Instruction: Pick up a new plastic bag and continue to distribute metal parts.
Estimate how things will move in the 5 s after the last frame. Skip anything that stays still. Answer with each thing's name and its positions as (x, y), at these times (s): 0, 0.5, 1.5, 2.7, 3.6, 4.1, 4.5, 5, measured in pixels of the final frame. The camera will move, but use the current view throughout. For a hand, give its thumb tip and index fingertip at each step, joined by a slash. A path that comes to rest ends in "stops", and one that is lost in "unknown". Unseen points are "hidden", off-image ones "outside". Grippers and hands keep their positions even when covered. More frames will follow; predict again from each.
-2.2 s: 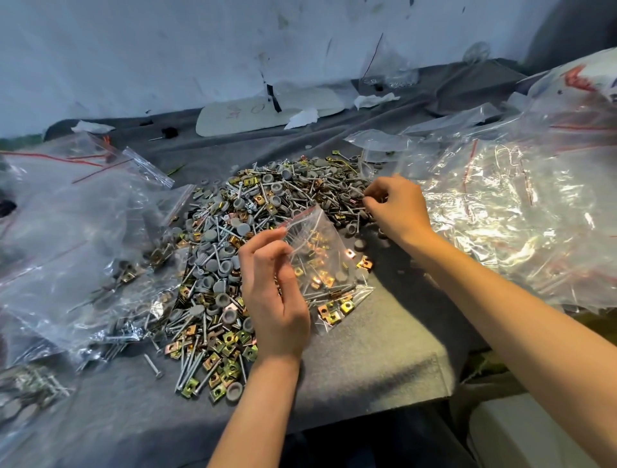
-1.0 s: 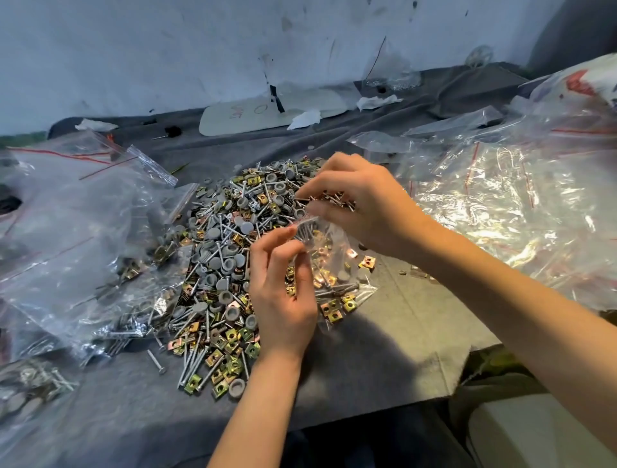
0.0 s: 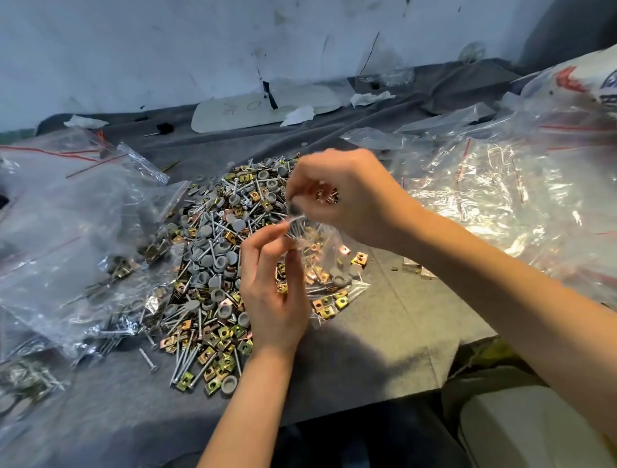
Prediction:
small clear zip bag: (326, 265) (320, 256) (313, 252) (317, 255) (318, 261) stops
left hand: (292, 246)/(297, 236) (288, 250)/(293, 242) (275, 250)/(281, 240) (282, 251)/(288, 241) (283, 250)/(289, 240) stops
right hand: (294, 196)/(291, 194) (381, 234)/(383, 222) (337, 201)/(324, 203) (338, 206)/(326, 202) (327, 207)/(330, 199) (345, 190)/(340, 190) (350, 216)/(353, 216) (289, 193)/(292, 184)

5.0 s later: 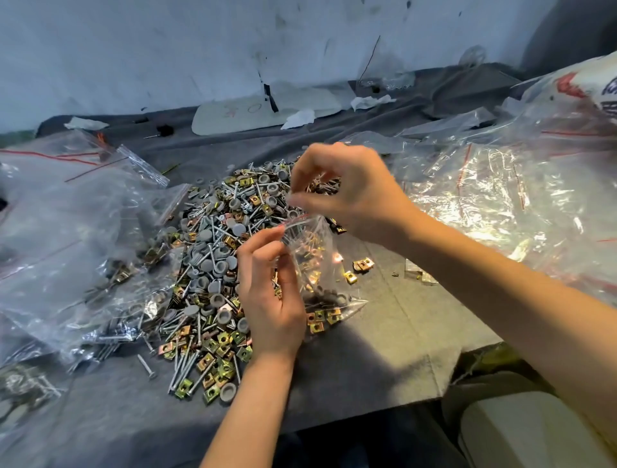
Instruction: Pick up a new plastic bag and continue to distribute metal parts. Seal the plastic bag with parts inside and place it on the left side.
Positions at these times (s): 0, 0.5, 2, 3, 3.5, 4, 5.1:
small clear zip bag: (318, 270) (324, 268) (363, 278) (367, 275) (364, 276) (365, 276) hidden
left hand: (287, 253)/(289, 245) (291, 256)/(296, 248) (360, 235)/(362, 233) (344, 245)/(336, 258) (344, 249)/(341, 253) (333, 257)/(345, 251) (129, 151)/(56, 94)
right hand: (289, 199)/(293, 190) (329, 231)/(323, 224) (363, 239)/(364, 233) (395, 243)/(402, 237) (385, 248)/(385, 240) (401, 244)/(401, 239) (366, 268)/(365, 274)

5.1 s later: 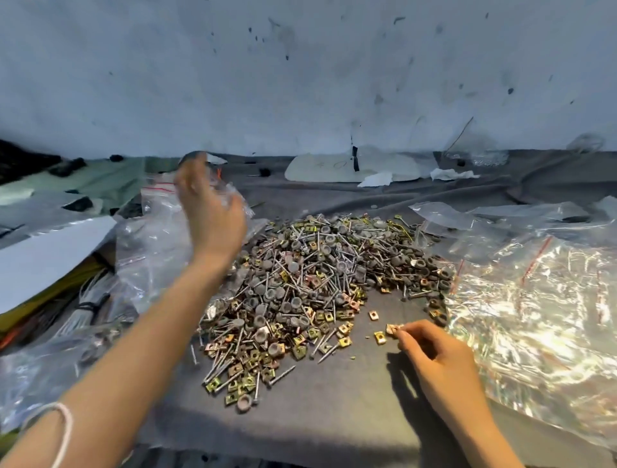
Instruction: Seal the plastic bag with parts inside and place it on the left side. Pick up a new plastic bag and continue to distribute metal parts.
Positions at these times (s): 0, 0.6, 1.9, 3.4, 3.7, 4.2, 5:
small clear zip bag: hidden (479, 324) (428, 307) (420, 316) (397, 320) (392, 354) (393, 343)
left hand: (232, 193)/(201, 152) (468, 337)/(473, 299) (412, 327)/(424, 319) (400, 322)/(403, 304) (373, 316)/(396, 307) (395, 315)/(378, 297) (401, 347)/(403, 341)
right hand: (395, 333)/(391, 338) (519, 334)/(516, 330) (435, 327)/(450, 314) (407, 339)/(410, 340) (408, 341)/(426, 379) (406, 358)/(419, 280) (400, 343)/(399, 304)

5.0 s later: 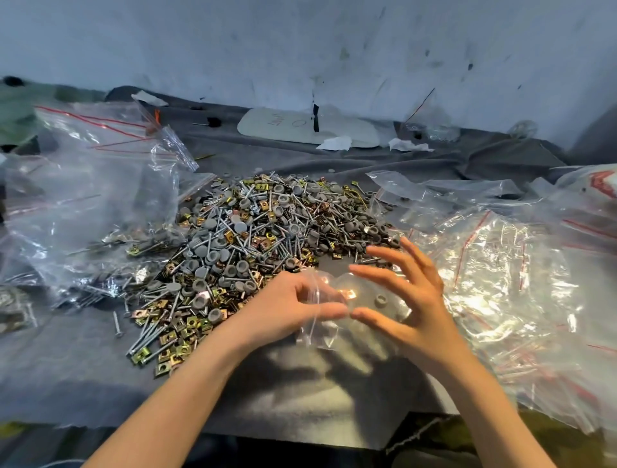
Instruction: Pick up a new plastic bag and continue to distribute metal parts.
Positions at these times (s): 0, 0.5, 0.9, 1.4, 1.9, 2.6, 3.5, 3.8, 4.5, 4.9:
small clear zip bag: (342, 309) (338, 290) (348, 289) (352, 289) (351, 294) (362, 291) stops
left hand: (349, 312)/(352, 306) (319, 286)/(322, 285) (279, 233)/(285, 214) (293, 229)/(291, 222) (325, 265)/(332, 260) (298, 267)/(308, 248) (293, 261)/(300, 252) (327, 218)/(328, 204) (335, 242)/(342, 222) (296, 279)/(291, 268)
right hand: (349, 309)/(351, 269) (361, 284)/(360, 284) (371, 284)/(370, 284) (373, 283)/(373, 284) (372, 284)/(372, 284) (380, 280)/(381, 280) stops

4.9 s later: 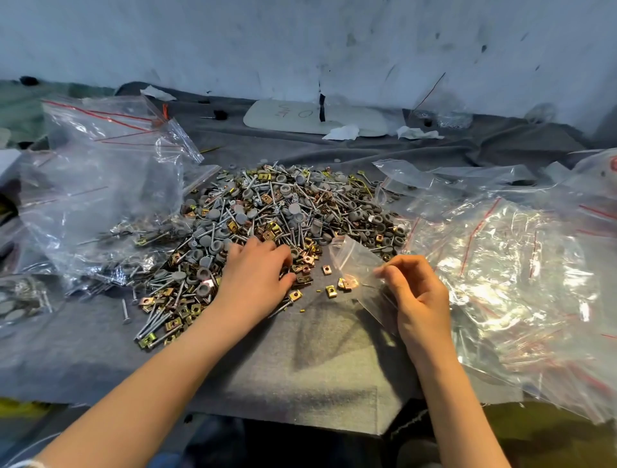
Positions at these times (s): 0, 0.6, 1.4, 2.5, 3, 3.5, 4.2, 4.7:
small clear zip bag: (364, 279) (375, 272) (371, 278) stops
left hand: (298, 268)/(294, 258) (308, 260)/(309, 260) (339, 244)/(345, 246) (302, 265)/(309, 246) (331, 237)/(328, 233) (316, 241)/(313, 236) (343, 238)/(352, 213) (295, 245)/(301, 237)
right hand: (384, 267)/(383, 266) (395, 262)/(396, 261) (387, 264)/(388, 262) stops

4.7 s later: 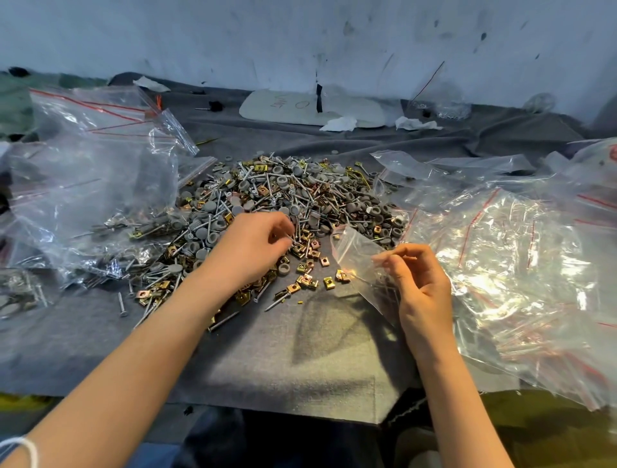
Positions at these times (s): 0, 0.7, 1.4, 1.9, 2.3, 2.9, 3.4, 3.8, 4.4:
left hand: (292, 237)/(298, 229) (277, 265)/(272, 263) (306, 241)/(298, 245) (322, 237)/(326, 236) (329, 227)/(349, 207) (283, 295)/(291, 286) (333, 221)/(326, 211) (334, 226)/(340, 210) (276, 255)/(285, 247)

